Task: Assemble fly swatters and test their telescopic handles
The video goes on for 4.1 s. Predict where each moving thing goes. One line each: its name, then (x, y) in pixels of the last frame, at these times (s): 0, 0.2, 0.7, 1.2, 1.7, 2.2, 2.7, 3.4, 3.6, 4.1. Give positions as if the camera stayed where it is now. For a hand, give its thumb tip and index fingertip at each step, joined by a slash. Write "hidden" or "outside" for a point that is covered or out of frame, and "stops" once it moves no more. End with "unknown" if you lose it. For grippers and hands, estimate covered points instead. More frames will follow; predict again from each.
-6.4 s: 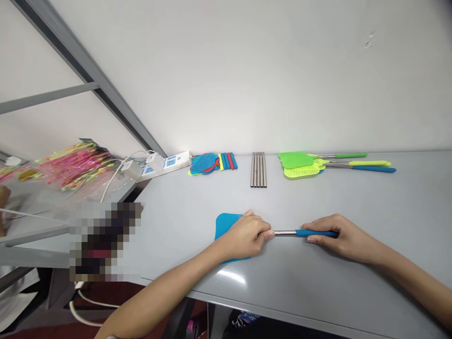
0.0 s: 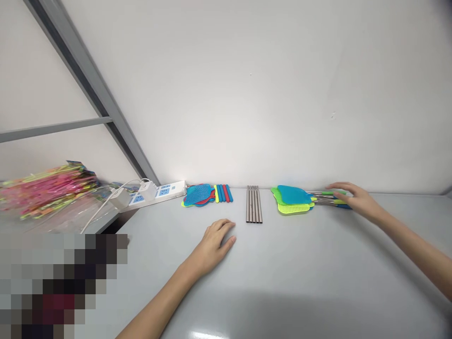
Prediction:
blue mesh swatter head: (198, 193) (198, 193) (200, 193) (196, 189) (246, 202) (265, 265) (262, 258) (244, 292) (242, 292) (233, 272)
telescopic metal rod: (260, 204) (260, 204) (264, 207) (278, 217) (313, 220) (316, 246) (318, 255) (306, 281) (304, 281) (292, 271)
left hand: (232, 238)/(237, 225) (218, 219)/(218, 206) (201, 205)/(199, 197) (190, 198)/(193, 194) (235, 224)/(243, 212) (276, 299)/(273, 247) (274, 286)/(269, 238) (271, 275)/(261, 273) (268, 270)/(260, 271) (259, 256)/(251, 259)

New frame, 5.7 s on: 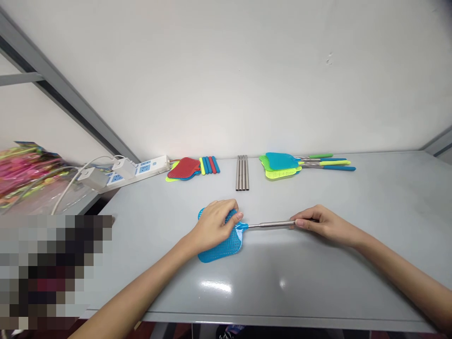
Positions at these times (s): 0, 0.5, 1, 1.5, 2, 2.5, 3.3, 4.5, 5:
blue mesh swatter head: (220, 234) (218, 237) (221, 242) (222, 242) (221, 239) (219, 231) (231, 219) (237, 226) (239, 227)
telescopic metal rod: (277, 224) (276, 231) (278, 225) (277, 228) (276, 227) (276, 227) (284, 218) (290, 225) (293, 226)
left hand: (242, 215)/(235, 220) (245, 224)/(237, 230) (249, 225)/(239, 234) (247, 218)/(237, 227) (245, 214)/(237, 224) (244, 215)/(237, 224) (240, 207)/(241, 205) (249, 220)/(247, 217) (250, 221)/(249, 216)
right hand: (294, 222)/(296, 235) (292, 226)/(295, 240) (297, 222)/(298, 235) (296, 225)/(307, 240) (294, 225)/(306, 240) (295, 227)/(297, 239) (283, 219)/(287, 231) (285, 225)/(298, 237) (286, 226)/(302, 239)

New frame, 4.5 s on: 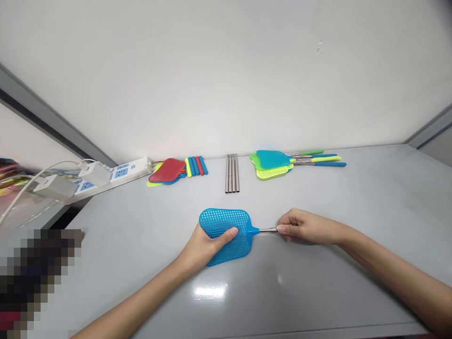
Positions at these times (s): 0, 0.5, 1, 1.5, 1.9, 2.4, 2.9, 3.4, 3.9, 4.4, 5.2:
blue mesh swatter head: (226, 235) (229, 237) (232, 241) (235, 243) (241, 245) (236, 235) (222, 226) (222, 227) (220, 222) (320, 119) (377, 175)
telescopic metal rod: (283, 230) (286, 231) (291, 238) (294, 244) (299, 247) (294, 236) (278, 222) (278, 221) (276, 218) (313, 177) (304, 199)
left hand: (239, 229)/(237, 223) (241, 230)/(240, 223) (242, 235)/(243, 228) (248, 241)/(247, 237) (254, 243)/(252, 241) (244, 227)/(246, 222) (230, 215)/(233, 213) (226, 211)/(230, 211) (213, 199)/(224, 205) (217, 194)/(211, 180) (220, 181)/(222, 181)
right hand: (278, 230)/(293, 243) (279, 232)/(296, 244) (275, 240)/(287, 254) (275, 246)/(292, 261) (275, 249)/(290, 265) (282, 240)/(286, 252) (298, 226)/(306, 236) (294, 219)/(304, 233) (294, 215)/(302, 230) (313, 179)/(310, 188) (292, 198)/(284, 205)

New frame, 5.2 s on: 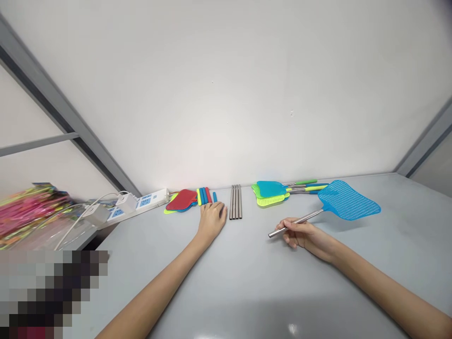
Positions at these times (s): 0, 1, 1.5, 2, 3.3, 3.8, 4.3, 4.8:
blue mesh swatter head: (347, 202) (369, 219) (363, 211) (350, 217) (276, 185) (279, 181) (289, 168) (288, 173)
telescopic metal rod: (295, 223) (298, 225) (299, 228) (294, 240) (261, 227) (262, 222) (268, 207) (268, 215)
blue handle grip: (215, 200) (250, 232) (255, 246) (262, 260) (249, 261) (250, 257) (249, 242) (249, 250)
left hand: (227, 208)/(228, 209) (238, 233)/(242, 226) (252, 250)/(261, 249) (261, 259)/(264, 274) (253, 251)/(250, 276) (253, 245)/(254, 268) (252, 244)/(249, 264) (251, 245)/(247, 270)
right hand: (285, 222)/(280, 230) (290, 214)/(282, 225) (288, 218)/(283, 234) (272, 234)/(264, 247) (264, 193)/(267, 215) (262, 187)/(270, 211) (267, 175)/(279, 198) (264, 186)/(278, 203)

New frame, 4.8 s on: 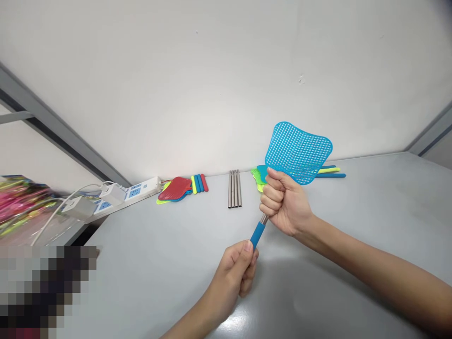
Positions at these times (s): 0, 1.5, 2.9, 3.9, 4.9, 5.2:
blue mesh swatter head: (297, 153) (285, 176) (282, 180) (281, 179) (274, 180) (275, 183)
telescopic metal rod: (272, 204) (266, 230) (263, 230) (263, 231) (259, 232) (260, 237)
blue handle grip: (251, 247) (248, 285) (246, 278) (247, 282) (248, 284) (249, 291)
left hand: (253, 240)/(249, 267) (255, 252)/(254, 282) (255, 245)/(259, 268) (259, 249)/(255, 273) (256, 247)/(257, 271) (256, 252)/(255, 280)
right hand: (268, 170)/(284, 191) (260, 190)/(276, 216) (254, 195)/(267, 216) (254, 194)/(269, 218) (250, 197)/(261, 217) (251, 197)/(265, 220)

